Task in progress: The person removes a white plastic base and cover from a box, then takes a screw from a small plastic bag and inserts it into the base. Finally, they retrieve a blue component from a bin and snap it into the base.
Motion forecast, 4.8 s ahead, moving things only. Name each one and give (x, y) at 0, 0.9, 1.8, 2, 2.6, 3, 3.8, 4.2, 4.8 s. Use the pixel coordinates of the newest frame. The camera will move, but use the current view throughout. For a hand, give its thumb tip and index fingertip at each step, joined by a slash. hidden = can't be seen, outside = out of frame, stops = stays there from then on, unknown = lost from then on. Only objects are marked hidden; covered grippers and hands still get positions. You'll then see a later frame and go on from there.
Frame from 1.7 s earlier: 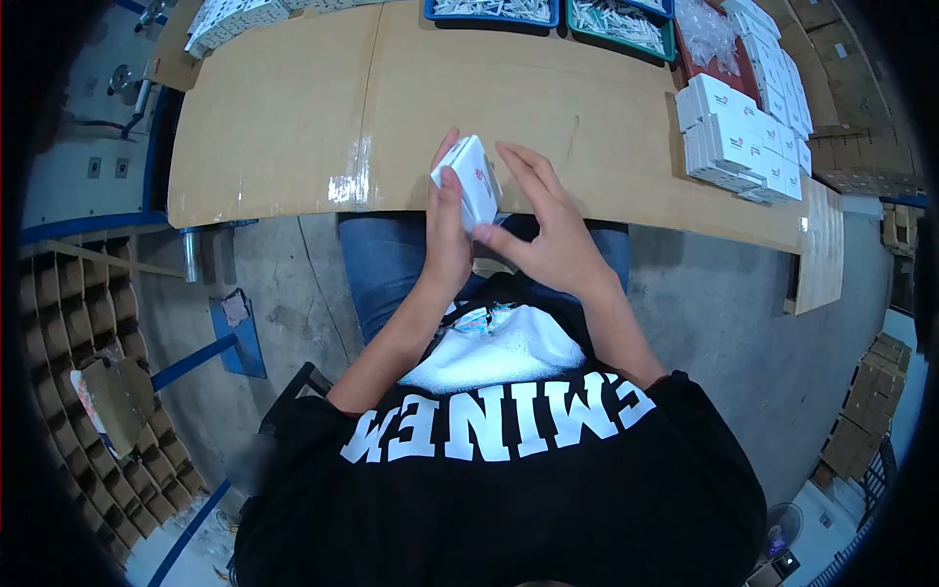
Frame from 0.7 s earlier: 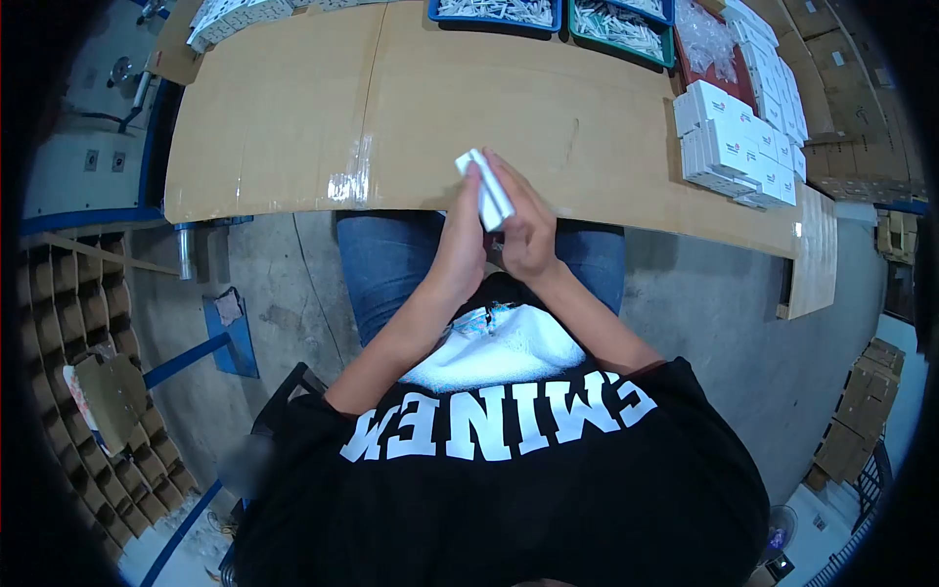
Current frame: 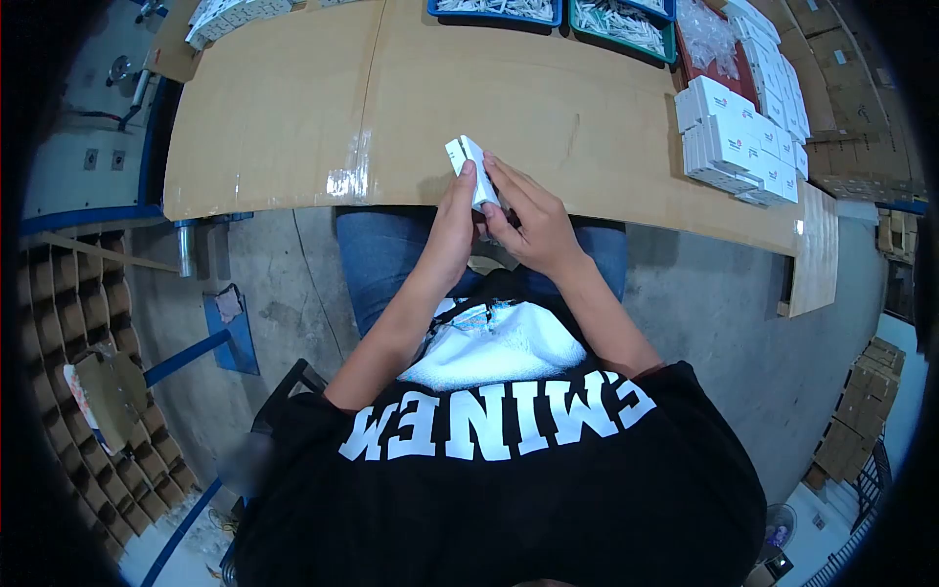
white square plastic base: (461, 164) (455, 169) (494, 198) (480, 207) (455, 207) (478, 182) (458, 135) (464, 119) (467, 116)
flat white square cover: (477, 167) (470, 167) (506, 195) (489, 205) (485, 204) (540, 174) (538, 134) (554, 128) (556, 127)
left hand: (462, 164)/(494, 174) (455, 167)/(485, 172) (541, 245)/(490, 149) (522, 254)/(473, 155) (465, 252)/(431, 154) (504, 226)/(445, 140) (479, 176)/(426, 118) (485, 151)/(435, 102) (494, 147)/(444, 97)
right hand: (485, 212)/(489, 163) (488, 197)/(487, 169) (512, 164)/(484, 170) (499, 171)/(466, 189) (512, 172)/(466, 176) (571, 142)/(532, 133) (560, 154)/(568, 126) (565, 153)/(570, 134) (640, 110)/(642, 93)

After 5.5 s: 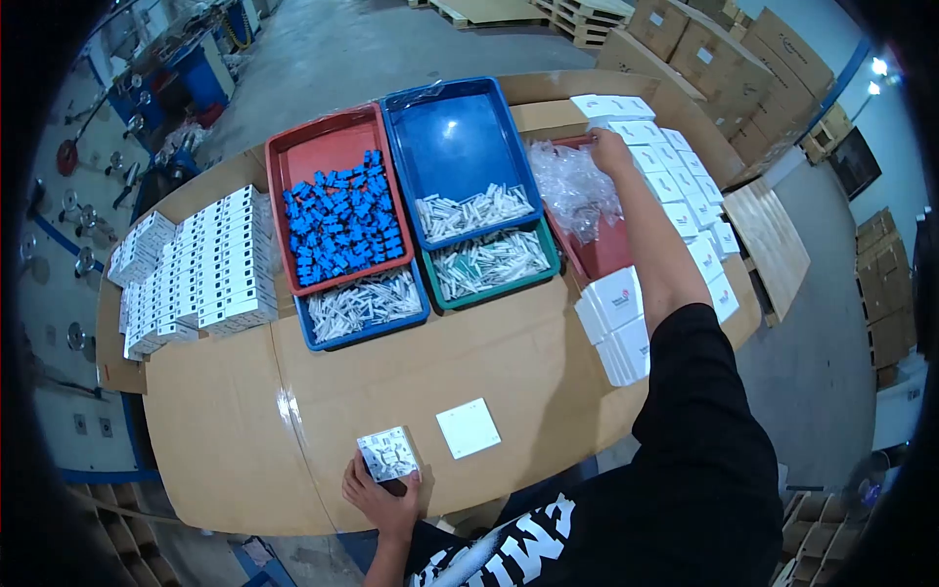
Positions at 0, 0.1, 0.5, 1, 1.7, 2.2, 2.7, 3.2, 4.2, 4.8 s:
small clear plastic bag: hidden hidden hidden hidden (639, 163) (615, 248) (486, 496) (407, 521) (415, 511) (427, 513)
left hand: (413, 475)/(358, 454) (413, 475)/(357, 455) (413, 474)/(359, 456) (415, 474)/(359, 455) (390, 482)/(348, 465) (380, 485)/(364, 471) (451, 510)/(462, 503) (386, 531)/(399, 521) (421, 518)/(423, 509) (442, 525)/(438, 516)
right hand: (595, 142)/(589, 136) (586, 141)/(584, 136) (583, 144)/(586, 138) (587, 133)/(589, 132) (642, 143)/(639, 140) (621, 226)/(616, 221) (492, 486)/(491, 477) (495, 496)/(491, 497) (434, 531)/(430, 518) (449, 513)/(446, 505)

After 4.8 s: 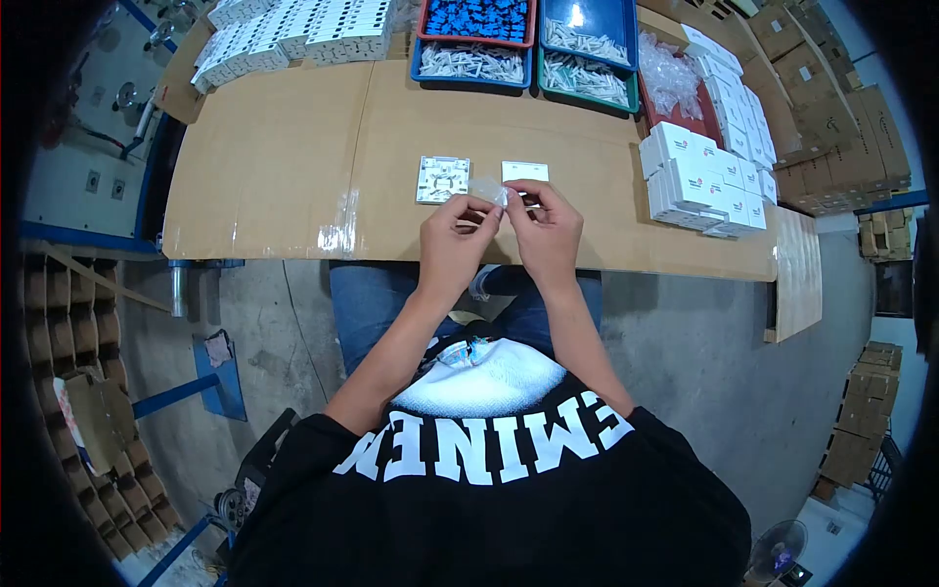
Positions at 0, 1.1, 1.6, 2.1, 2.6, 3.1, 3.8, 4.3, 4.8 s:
small clear plastic bag: (487, 192) (463, 198) (483, 202) (487, 205) (480, 210) (474, 223) (482, 237) (485, 230) (482, 221)
left hand: (495, 213)/(492, 207) (469, 190)/(477, 187) (461, 188)/(488, 190) (466, 190)/(496, 197) (480, 201)/(466, 167) (484, 238)/(484, 203) (489, 247)/(494, 212) (485, 247)/(492, 205) (486, 237)/(491, 198)
right hand: (511, 196)/(512, 187) (488, 208)/(481, 199) (500, 212)/(493, 204) (502, 210)/(496, 213) (503, 211)/(499, 213) (502, 197)/(480, 212) (491, 210)/(468, 232) (497, 206)/(474, 226) (512, 193)/(480, 213)

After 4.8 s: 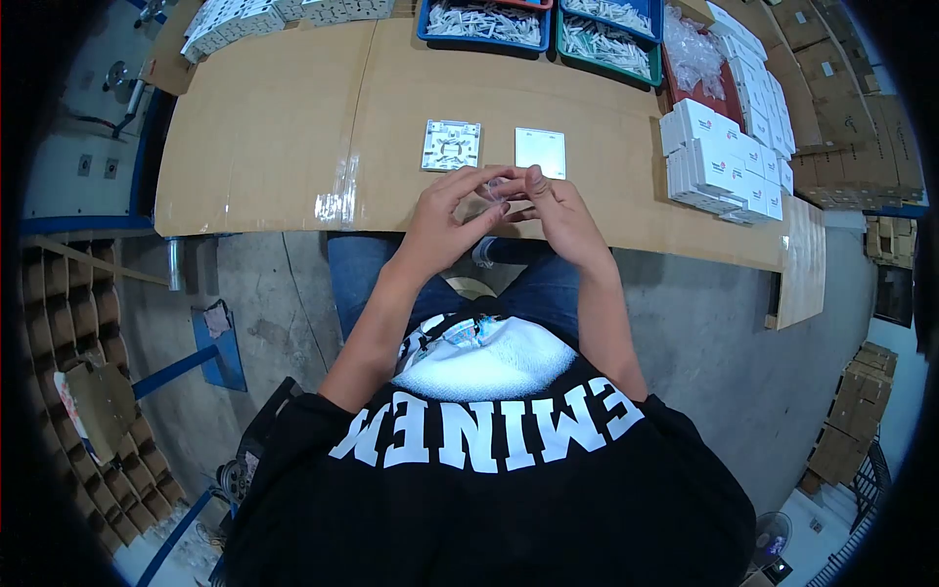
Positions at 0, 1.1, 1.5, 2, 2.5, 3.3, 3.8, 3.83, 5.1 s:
small clear plastic bag: (496, 195) (462, 197) (476, 203) (479, 197) (483, 199) (482, 200) (483, 200) (483, 201) (475, 198)
left hand: (500, 213)/(507, 170) (455, 164)/(493, 172) (478, 182)/(502, 188) (469, 167)/(504, 188) (475, 172)/(509, 191) (478, 173)/(513, 191) (478, 174)/(513, 191) (478, 174)/(513, 190) (466, 169)/(503, 182)
right hand: (532, 166)/(493, 185) (566, 121)/(557, 121) (586, 80)/(585, 84) (586, 46)/(579, 44) (589, 50)/(581, 46) (612, 36)/(607, 31) (581, 54)/(581, 53) (580, 55)/(581, 54) (548, 85)/(548, 73)

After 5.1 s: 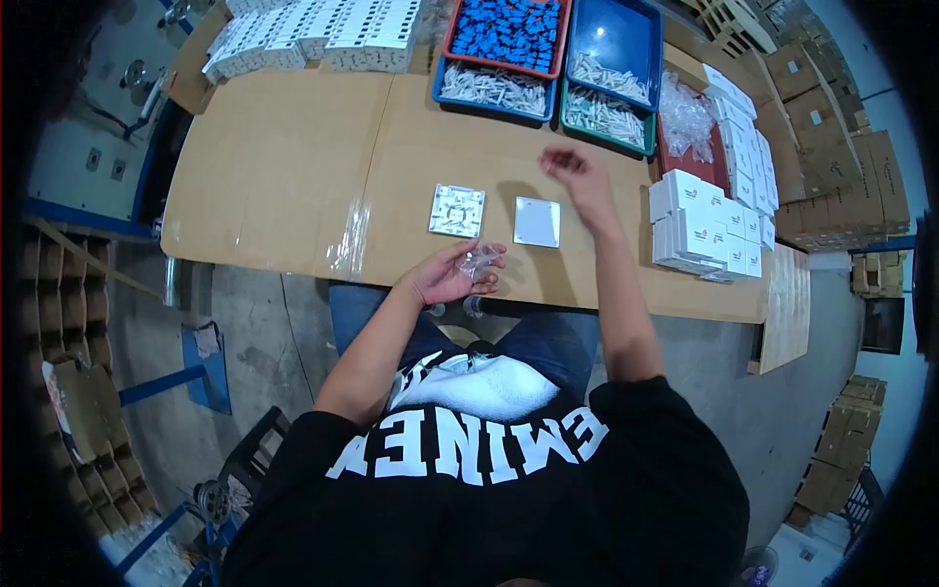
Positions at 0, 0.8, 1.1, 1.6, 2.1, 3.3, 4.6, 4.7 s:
small white wall plug: hidden hidden hidden hidden hidden (633, 64) (493, 242) (490, 244)
left hand: (471, 236)/(503, 249) (470, 239)/(496, 250) (468, 243)/(491, 249) (469, 244)/(485, 256) (475, 235)/(506, 252) (479, 234)/(509, 250) (471, 239)/(501, 248) (471, 240)/(500, 249)
right hand: (550, 163)/(551, 150) (498, 254)/(490, 245) (483, 255)/(485, 253) (481, 261)/(480, 261) (605, 120)/(604, 113) (633, 61)/(639, 63) (501, 242)/(500, 234) (498, 246)/(498, 237)

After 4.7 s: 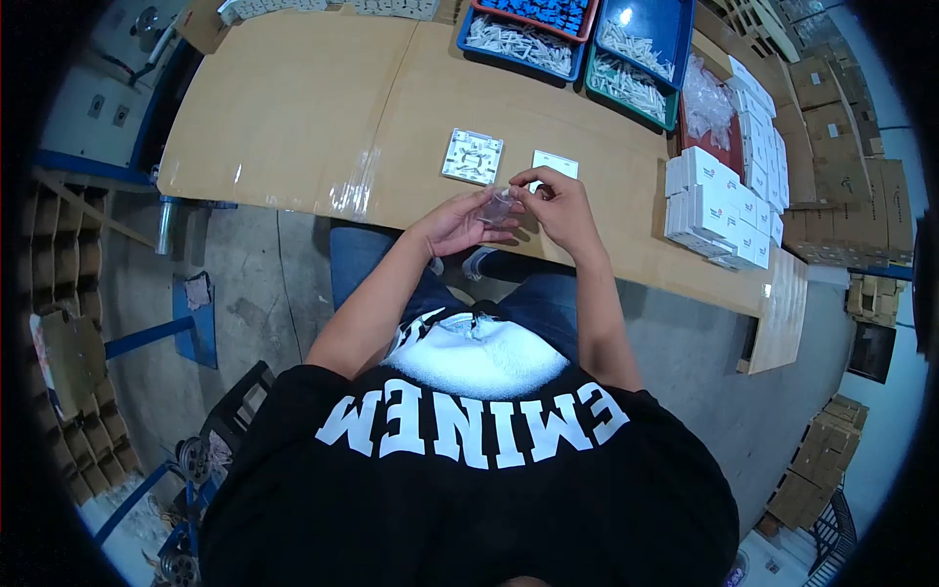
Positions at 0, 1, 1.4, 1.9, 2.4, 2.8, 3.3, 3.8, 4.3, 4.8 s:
small clear plastic bag: (497, 207) (486, 220) (482, 219) (485, 209) (491, 207) (492, 207) (493, 207) (491, 209) (495, 205) (496, 214)
small white wall plug: (508, 189) (484, 219) (480, 223) (475, 216) (481, 215) (482, 216) (484, 215) (482, 216) stops
right hand: (516, 192)/(517, 183) (502, 212)/(501, 208) (489, 212)/(492, 214) (514, 159)/(510, 160) (527, 52)/(528, 55) (526, 61)/(519, 57) (531, 54)/(525, 50) (539, 41)/(538, 38) (512, 181)/(507, 174) (507, 196)/(507, 191)

